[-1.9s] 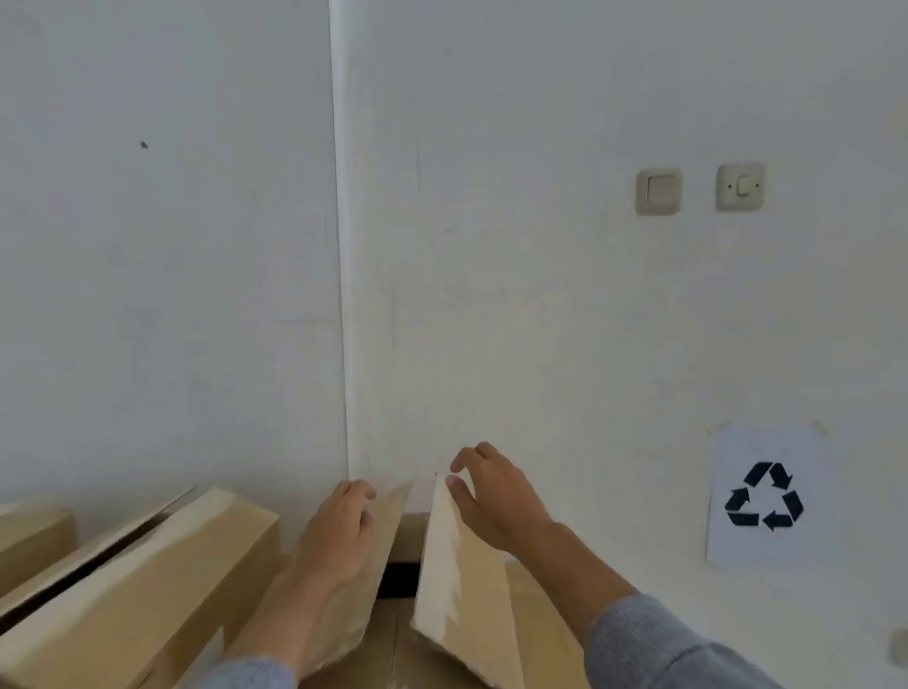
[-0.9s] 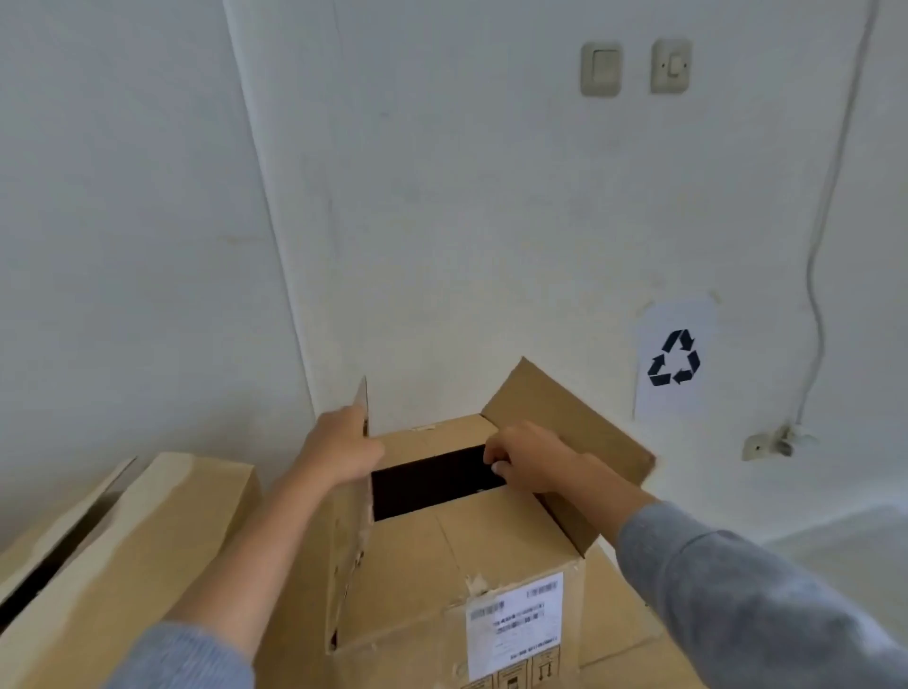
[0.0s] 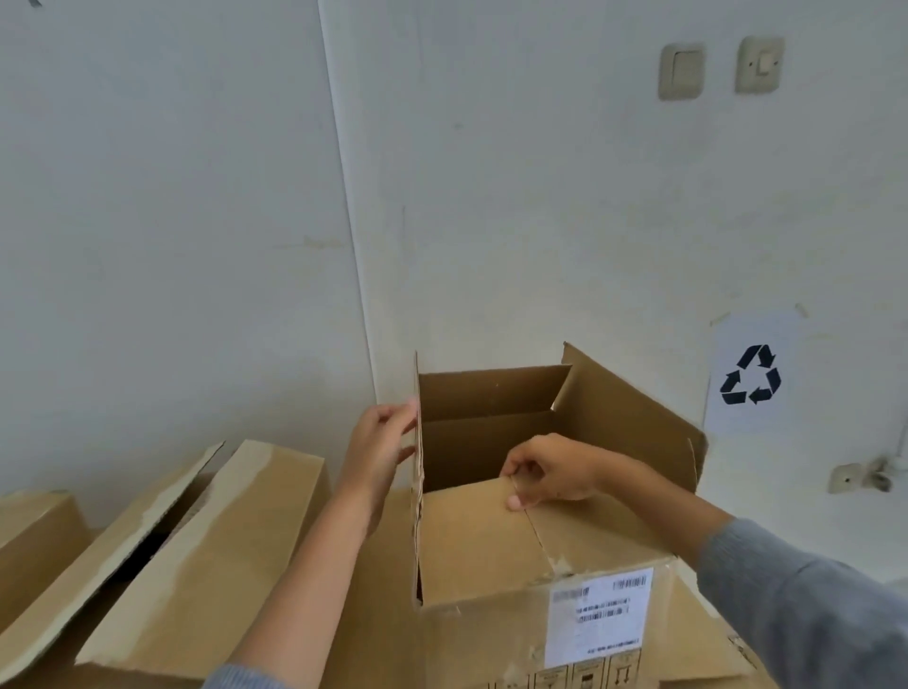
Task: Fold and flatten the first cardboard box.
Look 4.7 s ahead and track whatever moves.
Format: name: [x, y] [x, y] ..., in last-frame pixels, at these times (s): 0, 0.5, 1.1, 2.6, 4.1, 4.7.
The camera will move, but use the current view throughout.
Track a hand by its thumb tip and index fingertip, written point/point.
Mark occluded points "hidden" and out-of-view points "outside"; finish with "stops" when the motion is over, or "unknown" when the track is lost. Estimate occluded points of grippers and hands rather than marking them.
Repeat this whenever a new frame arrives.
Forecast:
cardboard box with barcode shipping label: [542, 547] [536, 501] [631, 396] [584, 628] [602, 660] [618, 654]
left hand: [416, 399]/[421, 403] [509, 377]/[475, 347] [473, 185]/[464, 160] [503, 549]/[508, 519] [495, 596]/[464, 589] [482, 615]/[436, 643]
right hand: [506, 504]/[499, 481] [541, 360]/[550, 342] [562, 178]/[556, 147] [562, 595]/[559, 550] [635, 564]/[634, 530] [677, 560]/[707, 556]

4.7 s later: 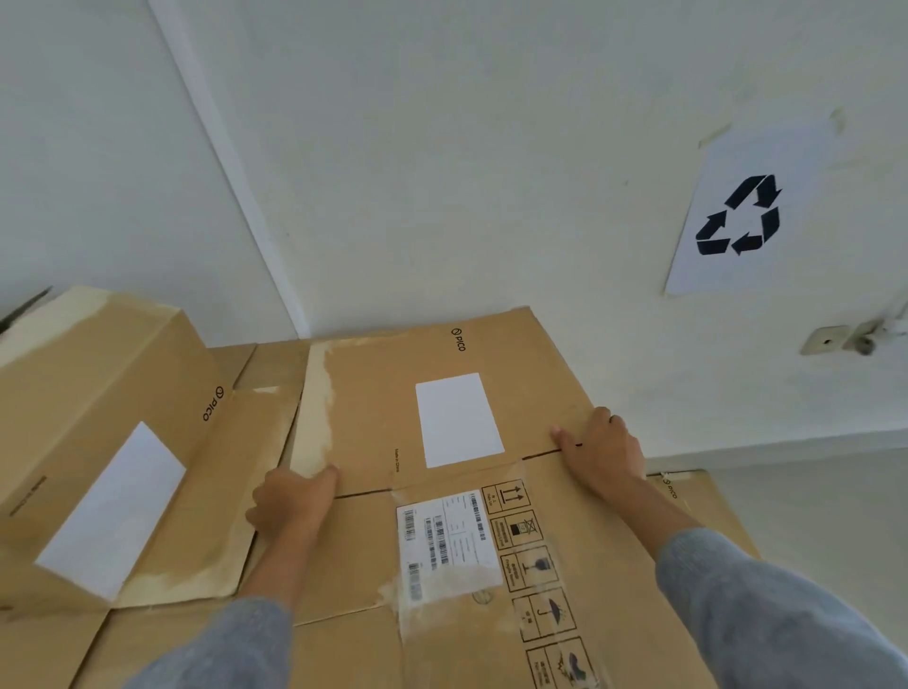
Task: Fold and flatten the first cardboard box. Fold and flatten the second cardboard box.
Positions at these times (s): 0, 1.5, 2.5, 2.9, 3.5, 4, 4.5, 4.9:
cardboard box with barcode shipping label: [468, 504] [835, 538] [721, 598] [708, 593] [720, 600] [713, 577] stops
left hand: [338, 466]/[293, 487] [685, 485]/[669, 475] [655, 588]/[629, 565] [653, 602]/[622, 592] [652, 600]/[621, 586] [674, 537]/[661, 526] [679, 434]/[669, 428] [512, 421]/[515, 418]
right hand: [556, 424]/[596, 421] outside [790, 591]/[774, 561] [767, 607]/[776, 568] [786, 594]/[791, 568] [794, 545]/[789, 526] [856, 418]/[836, 402] [751, 410]/[723, 389]

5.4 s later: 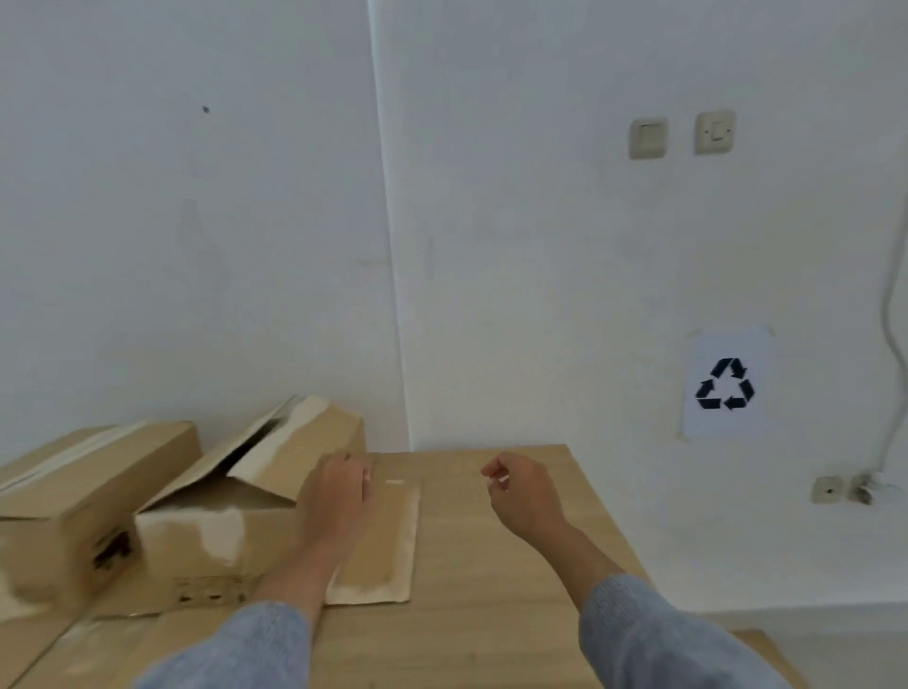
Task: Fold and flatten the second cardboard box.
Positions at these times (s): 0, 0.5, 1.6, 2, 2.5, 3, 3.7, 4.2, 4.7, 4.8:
cardboard box with blank white label: [255, 511] [335, 530] [368, 537] [375, 527] [364, 511] [359, 455] [438, 479] [423, 553] [442, 619] [440, 619]
left hand: [360, 466]/[364, 476] [236, 461]/[250, 453] [152, 416]/[163, 419] [160, 414]/[172, 413] [173, 399]/[170, 382] [182, 325]/[186, 313] [240, 351]/[241, 345] [225, 463]/[225, 472] [291, 526]/[275, 500] [322, 520]/[322, 492]
right hand: [495, 480]/[482, 474] [305, 453]/[299, 450] [332, 423]/[332, 393] [273, 443]/[281, 433] [245, 394]/[254, 379] [279, 326]/[290, 307] [322, 343]/[324, 313] [369, 503]/[380, 478] [367, 545]/[385, 523] [371, 550]/[389, 526]

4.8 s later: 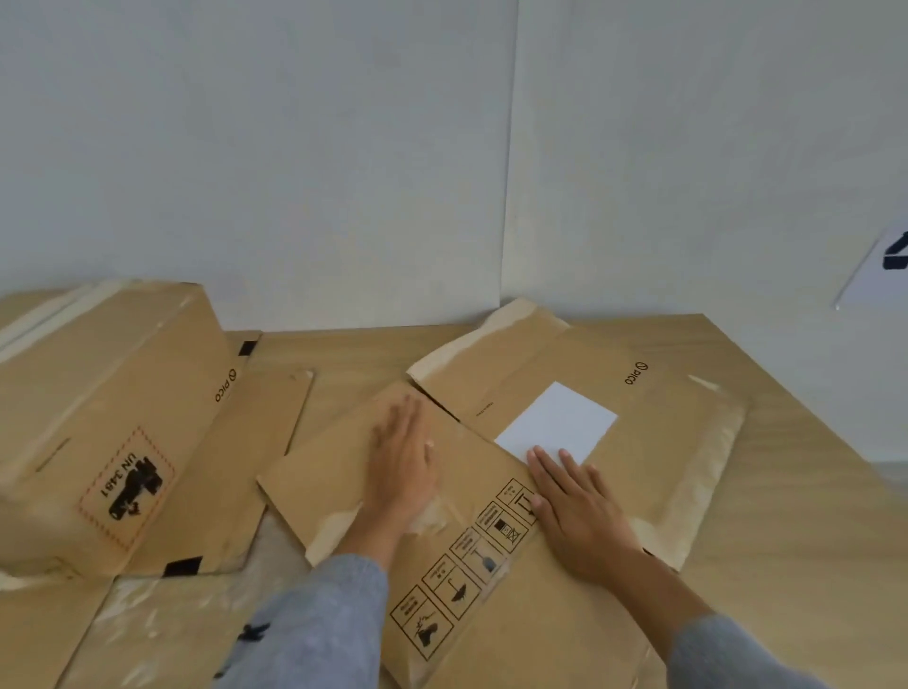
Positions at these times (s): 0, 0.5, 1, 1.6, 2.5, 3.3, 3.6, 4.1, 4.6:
cardboard box with blank white label: [511, 490] [579, 514] [573, 534] [575, 532] [592, 551] outside outside outside outside
left hand: [426, 431]/[416, 390] [503, 457]/[497, 453] [481, 482]/[473, 489] [484, 477]/[461, 431] [433, 507]/[405, 504] [634, 409]/[609, 386] [894, 406]/[849, 382] outside [859, 490]/[835, 471]
right hand: [542, 495]/[531, 442] [639, 519]/[615, 467] [612, 468]/[602, 431] [636, 469]/[648, 430] [700, 484]/[736, 463] outside outside outside outside

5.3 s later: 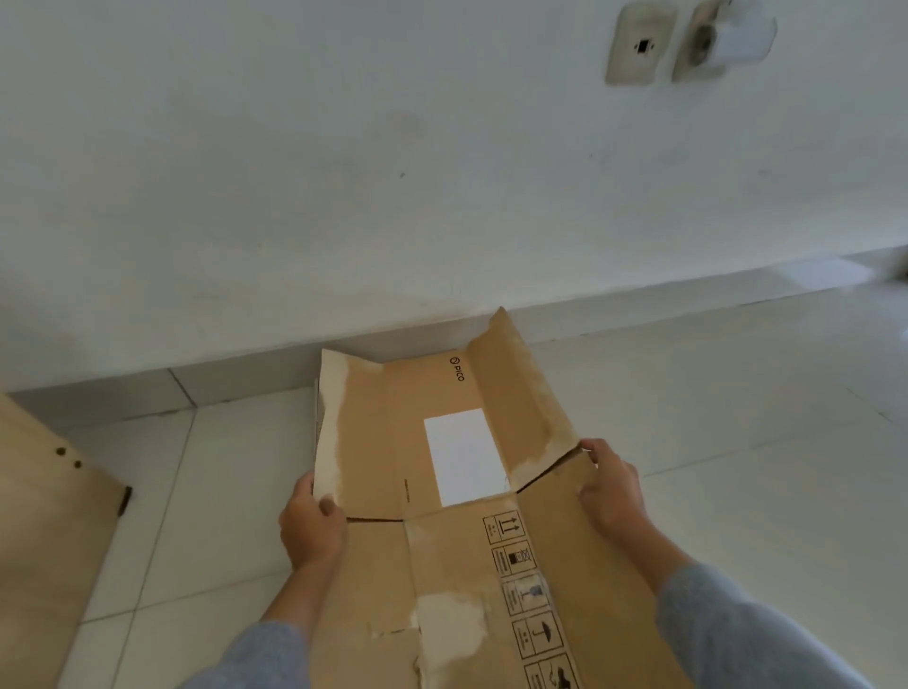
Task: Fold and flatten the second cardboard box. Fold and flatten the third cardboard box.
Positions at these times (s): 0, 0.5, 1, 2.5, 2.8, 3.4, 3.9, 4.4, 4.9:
cardboard box with blank white label: [468, 519] [465, 528] [460, 514] outside outside hidden hidden hidden hidden
left hand: [321, 504]/[315, 479] [362, 534]/[316, 540] [362, 522]/[325, 543] unknown
right hand: [595, 489]/[578, 449] [550, 518]/[582, 478] [545, 506]/[571, 474] unknown

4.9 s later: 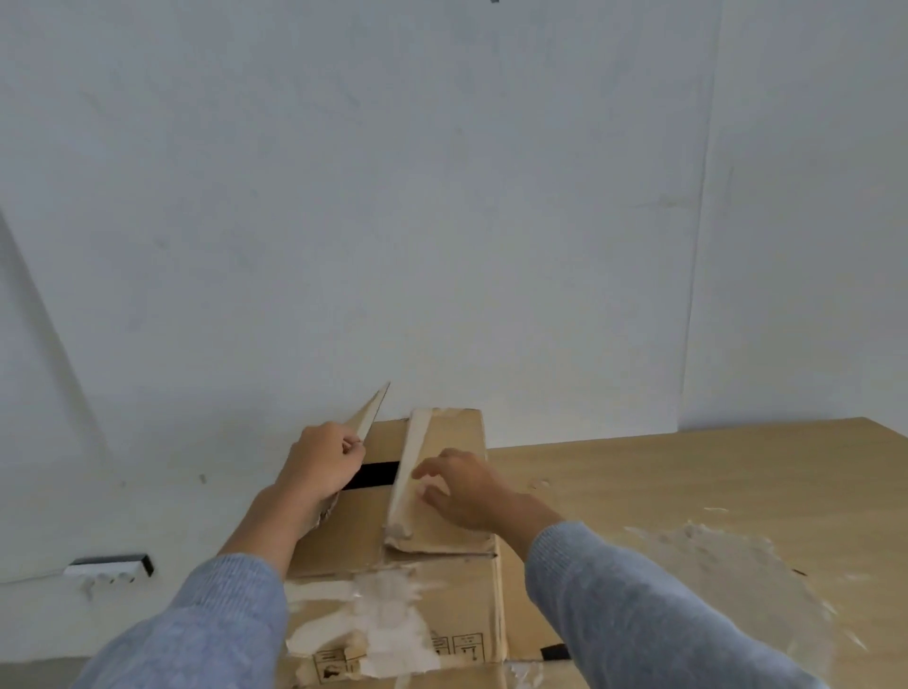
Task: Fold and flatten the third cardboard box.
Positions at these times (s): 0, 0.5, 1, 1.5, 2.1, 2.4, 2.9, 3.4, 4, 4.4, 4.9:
cardboard box with UN 3481 battery mark: [394, 561] [411, 549] [405, 542] [407, 536] [466, 514] [517, 484] [577, 418] [723, 386] [623, 458] [627, 518] [649, 554]
left hand: [356, 443]/[364, 457] [337, 430]/[346, 443] [328, 427]/[344, 437] [291, 416]/[308, 420] [373, 346]/[395, 372] [479, 369]/[428, 312] [609, 250]/[602, 200] [739, 173]/[742, 151] [471, 365]/[471, 364] [449, 438]/[435, 437] [457, 482]/[446, 477]
right hand: [419, 484]/[411, 477] [503, 407]/[488, 408] [489, 447]/[477, 443] [467, 419]/[460, 409] [502, 410]/[504, 406] [579, 351]/[576, 337] [689, 283]/[690, 261] [810, 199]/[798, 176] [554, 350]/[546, 338] [522, 415]/[516, 401] [543, 469]/[533, 453]

